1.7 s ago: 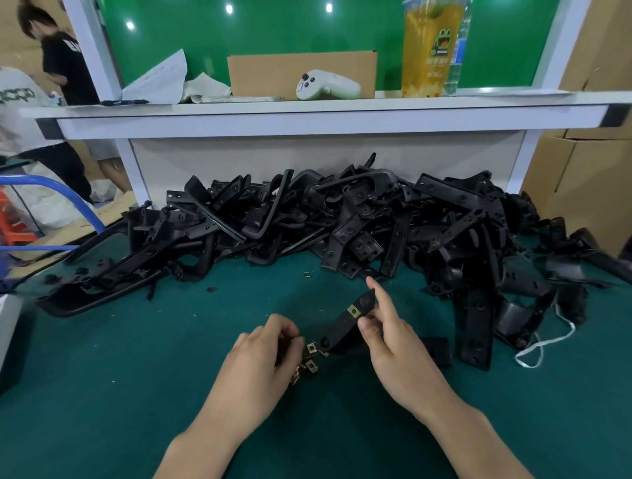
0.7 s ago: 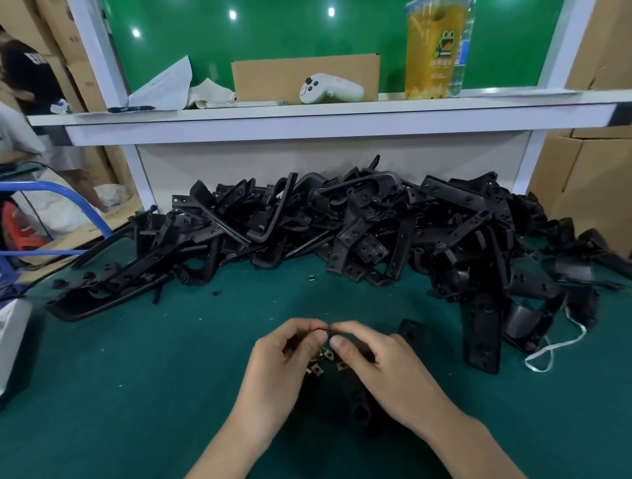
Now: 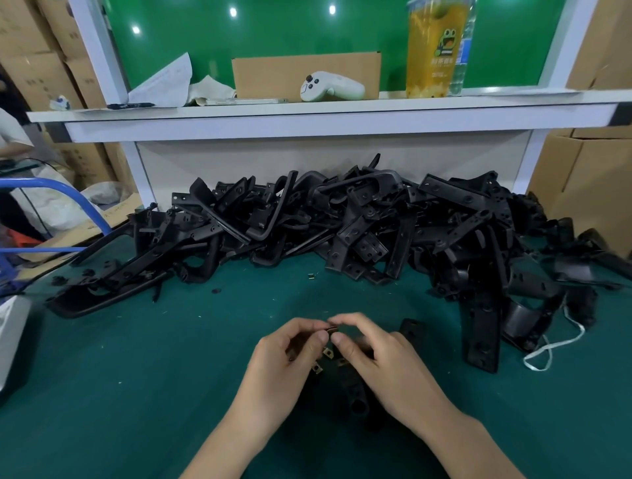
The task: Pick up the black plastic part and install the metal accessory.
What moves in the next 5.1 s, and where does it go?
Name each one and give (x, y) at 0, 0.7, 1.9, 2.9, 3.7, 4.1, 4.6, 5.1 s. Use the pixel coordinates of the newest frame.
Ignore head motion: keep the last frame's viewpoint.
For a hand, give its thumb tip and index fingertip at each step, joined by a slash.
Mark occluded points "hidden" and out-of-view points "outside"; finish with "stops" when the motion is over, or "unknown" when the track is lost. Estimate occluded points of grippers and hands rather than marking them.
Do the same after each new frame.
black plastic bracket: (353, 385) (349, 382) (347, 388) (353, 374) (365, 355) stops
brass metal clip: (330, 330) (326, 331) (329, 329) (325, 316) (301, 315) (290, 315) (286, 319) (291, 310)
left hand: (324, 333)/(335, 330) (318, 330)/(326, 335) (320, 330)/(330, 331) (322, 322)/(328, 313) (294, 310)/(304, 302) (284, 311)/(299, 310) (290, 316)/(303, 314) (289, 306)/(309, 298)
right hand: (335, 337)/(328, 326) (333, 336)/(338, 339) (329, 341)/(336, 341) (350, 321)/(338, 315) (372, 310)/(356, 302) stops

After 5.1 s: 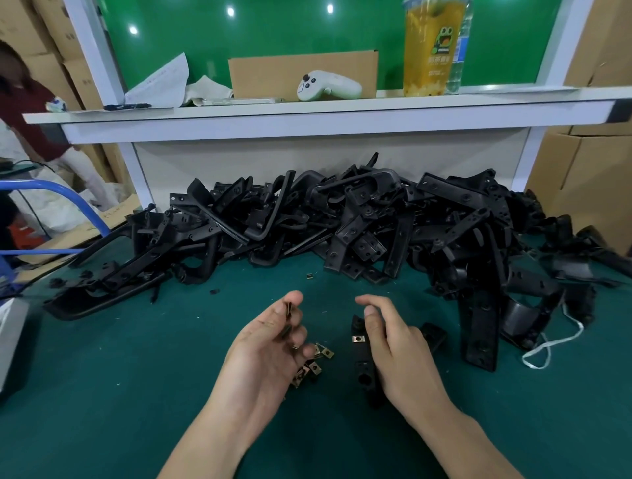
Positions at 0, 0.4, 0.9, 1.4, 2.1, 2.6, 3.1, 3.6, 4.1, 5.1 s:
black plastic bracket: (362, 356) (362, 355) (363, 357) (363, 356) (371, 341) (371, 341) (369, 340) (359, 332) (357, 333) (331, 311)
brass metal clip: (288, 310) (298, 307) (295, 311) (308, 310) (343, 342) (356, 351) (360, 353) (346, 333) (346, 342) (312, 310)
left hand: (287, 307)/(306, 298) (297, 307)/(304, 306) (295, 310)/(309, 303) (299, 316)/(309, 302) (333, 338)/(344, 335) (347, 345)/(356, 345) (355, 348)/(357, 339) (361, 354)/(349, 325) (355, 360)/(348, 346) (313, 326)/(311, 298)
right hand: (369, 311)/(354, 304) (369, 309)/(354, 303) (368, 311)/(352, 305) (369, 311)/(353, 303) (387, 303)/(365, 297) (388, 303)/(366, 298) (386, 304)/(367, 298) (373, 305)/(377, 289) (370, 308)/(371, 290) (337, 329)/(352, 303)

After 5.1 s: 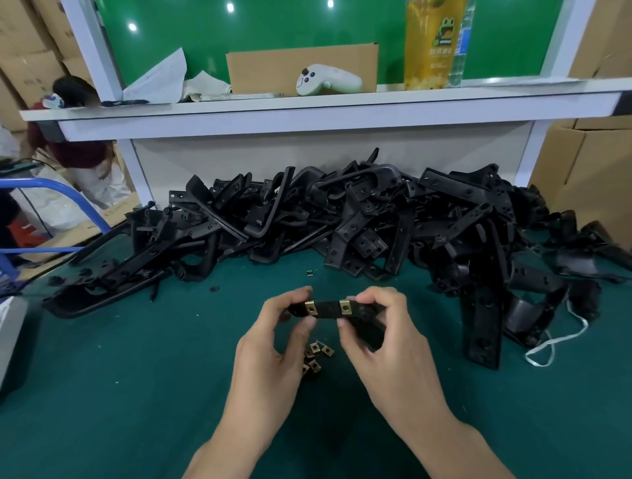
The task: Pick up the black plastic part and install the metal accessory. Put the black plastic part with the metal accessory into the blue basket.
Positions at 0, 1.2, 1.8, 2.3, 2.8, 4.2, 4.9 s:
black plastic bracket: (330, 309) (332, 305) (362, 338) outside hidden hidden hidden
brass metal clip: (311, 308) (312, 306) (342, 344) hidden hidden hidden hidden
black plastic bracket: hidden hidden hidden hidden hidden (352, 237) (416, 390)
left hand: (312, 324)/(310, 296) (314, 328)/(306, 298) (361, 373)/(343, 349) outside (471, 418)/(434, 363) (324, 329)/(335, 317) (362, 351)/(375, 356)
right hand: (336, 327)/(351, 301) (350, 320)/(347, 286) (376, 341)/(370, 326) outside (571, 344)/(568, 307) (343, 267)/(344, 267) (435, 306)/(421, 296)

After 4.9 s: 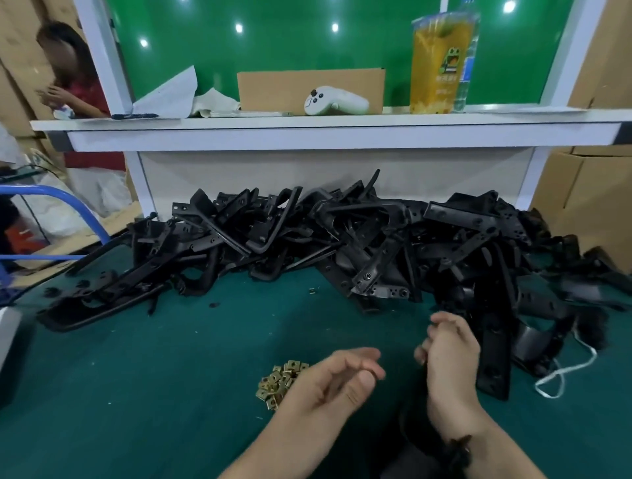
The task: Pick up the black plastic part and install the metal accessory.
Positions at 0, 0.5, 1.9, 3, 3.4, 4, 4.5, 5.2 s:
black plastic bracket: (423, 420) (413, 378) (365, 333) (357, 337) stops
brass metal clip: hidden hidden (288, 315) (283, 312) (291, 317) (297, 318) (306, 322) (302, 320)
left hand: (371, 379)/(384, 384) (404, 414)/(418, 420) (287, 321)/(295, 305) (275, 308)/(295, 314) (287, 311)/(302, 322) (296, 323)/(302, 318) (306, 332)/(309, 313) (301, 326)/(314, 322)
right hand: (441, 331)/(428, 320) (468, 329)/(468, 307) (340, 360)/(370, 334) (339, 365)/(365, 327) (340, 365)/(366, 327) (339, 365)/(365, 327) (338, 365)/(369, 331) (339, 364)/(368, 332)

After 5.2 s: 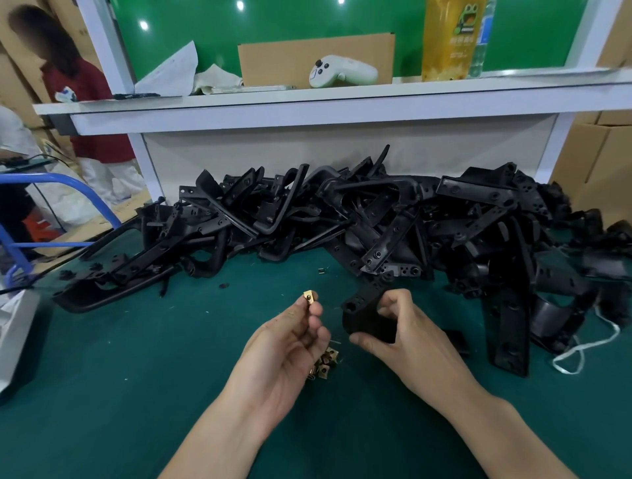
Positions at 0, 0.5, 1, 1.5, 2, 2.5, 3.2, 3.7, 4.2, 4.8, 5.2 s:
black plastic bracket: (366, 314) (357, 321) (352, 323) (351, 324) (357, 316) (356, 316) (355, 317) (365, 313) (362, 319) stops
brass metal clip: (310, 296) (310, 299) (325, 315) (326, 316) (331, 308) (332, 308) (336, 317) (353, 302) (348, 309) stops
left hand: (309, 302)/(323, 298) (303, 297)/(317, 301) (318, 304)/(332, 305) (321, 307)/(329, 304) (344, 323)/(334, 293) (344, 324)/(329, 297) (346, 326)/(335, 312) (333, 352)/(332, 341) (310, 313)/(322, 314) (278, 301)/(288, 285) (287, 303)/(296, 293)
right hand: (349, 340)/(378, 309) (339, 353)/(366, 313) (338, 363)/(357, 315) (336, 364)/(356, 316) (337, 354)/(364, 316) (337, 355)/(363, 315) (337, 356)/(360, 317) (349, 342)/(377, 309) (345, 352)/(371, 315) stops

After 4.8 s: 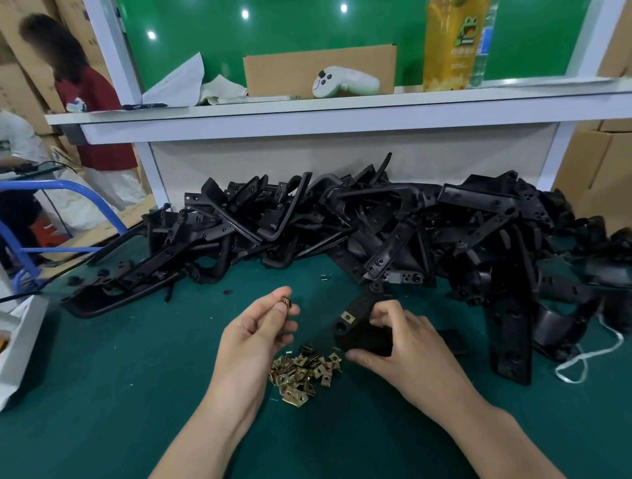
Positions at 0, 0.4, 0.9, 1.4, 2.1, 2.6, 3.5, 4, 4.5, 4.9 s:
black plastic bracket: (361, 327) (360, 328) (360, 329) (359, 327) (358, 329) (359, 329) (354, 330) (343, 338) (329, 348) (330, 349)
brass metal clip: (348, 318) (348, 318) (347, 318) (347, 316) (346, 317) (347, 317) (341, 322) (326, 337) (312, 352) (311, 355)
brass metal clip: (286, 302) (296, 305) (308, 308) (294, 302) (274, 298) (276, 295) (288, 296) (305, 311) (318, 316) (316, 319)
left hand: (281, 308)/(291, 293) (290, 310)/(299, 300) (305, 315)/(310, 304) (295, 309)/(308, 299) (281, 305)/(290, 294) (280, 299)/(288, 295) (288, 304)/(298, 295) (302, 314)/(309, 298) (313, 317)/(322, 310) (310, 316)/(319, 314)
right hand: (345, 358)/(372, 324) (345, 359)/(372, 323) (344, 361)/(370, 325) (345, 360)/(370, 324) (349, 362)/(369, 324) (348, 362)/(368, 325) (339, 366)/(360, 325) (328, 380)/(346, 333) (320, 390)/(335, 342) (319, 395)/(332, 343)

